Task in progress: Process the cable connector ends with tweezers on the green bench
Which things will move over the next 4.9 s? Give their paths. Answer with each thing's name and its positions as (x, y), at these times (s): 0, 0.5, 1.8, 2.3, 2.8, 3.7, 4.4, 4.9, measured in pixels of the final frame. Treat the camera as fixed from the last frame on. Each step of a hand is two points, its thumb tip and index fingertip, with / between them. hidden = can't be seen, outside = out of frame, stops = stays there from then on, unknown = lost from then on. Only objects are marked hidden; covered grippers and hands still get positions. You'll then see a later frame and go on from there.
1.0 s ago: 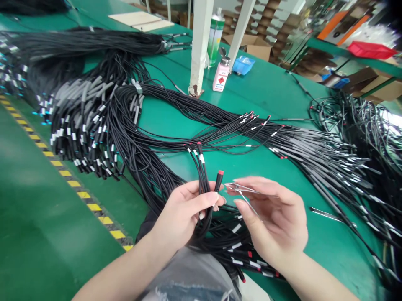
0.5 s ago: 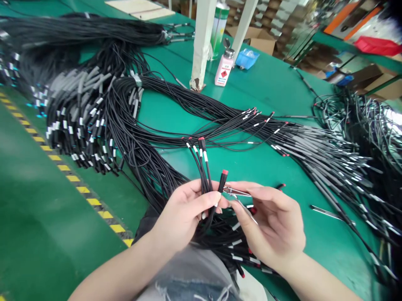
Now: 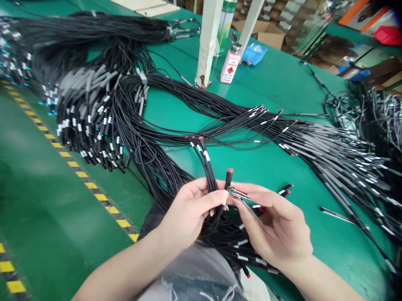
black branched cable with red-tipped connectors: (212, 182) (211, 184) hidden (203, 181) (209, 191) (212, 188) (215, 190) (214, 190)
small metal nail clippers: (242, 197) (245, 199) hidden hidden (239, 193) (259, 199) (253, 202) (266, 199)
right hand: (237, 204)/(241, 201) (240, 207)/(252, 198) unknown

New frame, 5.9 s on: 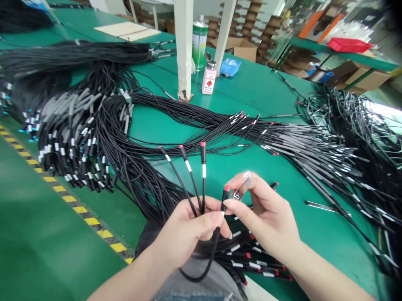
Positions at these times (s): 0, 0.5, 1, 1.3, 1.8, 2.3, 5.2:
small metal nail clippers: (239, 195) (255, 189) (256, 199) (257, 203) (257, 203) (255, 201) (247, 180)
slim silver utility knife: (325, 207) (325, 207) (325, 207) (325, 207) (325, 207) (325, 207) (349, 198)
right hand: (226, 196)/(230, 195) (235, 192)/(234, 189) (233, 198)/(231, 199) (233, 201)/(231, 201) (232, 201)/(232, 202) (232, 205)/(235, 207) (340, 194)/(335, 218)

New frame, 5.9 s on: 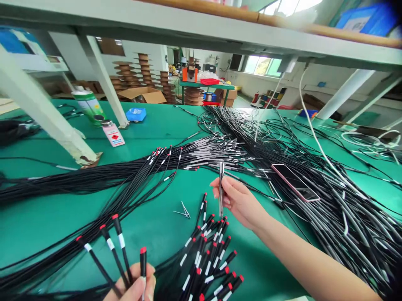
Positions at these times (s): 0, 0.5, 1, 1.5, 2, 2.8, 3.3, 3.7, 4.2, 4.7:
black branched cable with red-tipped connectors: hidden (114, 292) outside outside outside (113, 300) (115, 299) stops
slim silver utility knife: (221, 191) (189, 204) (174, 217) (167, 228) stops
right hand: (220, 178)/(212, 187) (182, 193)/(182, 194) (148, 239)/(149, 235) (140, 256)/(150, 243) (143, 253)/(151, 245) (143, 254)/(152, 243) (141, 255)/(152, 245) (140, 255)/(152, 246) (137, 258)/(152, 246) (138, 259)/(152, 247)

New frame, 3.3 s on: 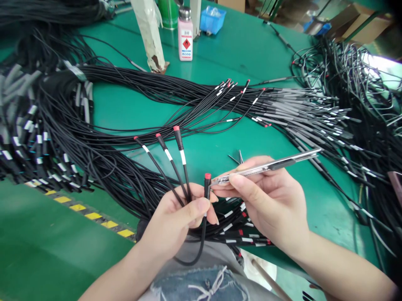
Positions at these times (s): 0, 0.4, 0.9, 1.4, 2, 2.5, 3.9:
slim silver utility knife: (266, 167) (267, 167) (267, 168) (267, 168) (268, 168) (269, 168) (251, 207)
left hand: (212, 197)/(212, 201) (213, 196)/(211, 202) (213, 197)/(213, 202) (213, 196)/(211, 201) (213, 197)/(211, 201) (212, 198)/(210, 202) (215, 203)/(216, 208)
right hand: (233, 176)/(239, 173) (230, 175)/(240, 173) (230, 176)/(240, 173) (230, 178)/(240, 174) (231, 176)/(239, 174) (232, 175)/(239, 173) (219, 187)/(219, 173)

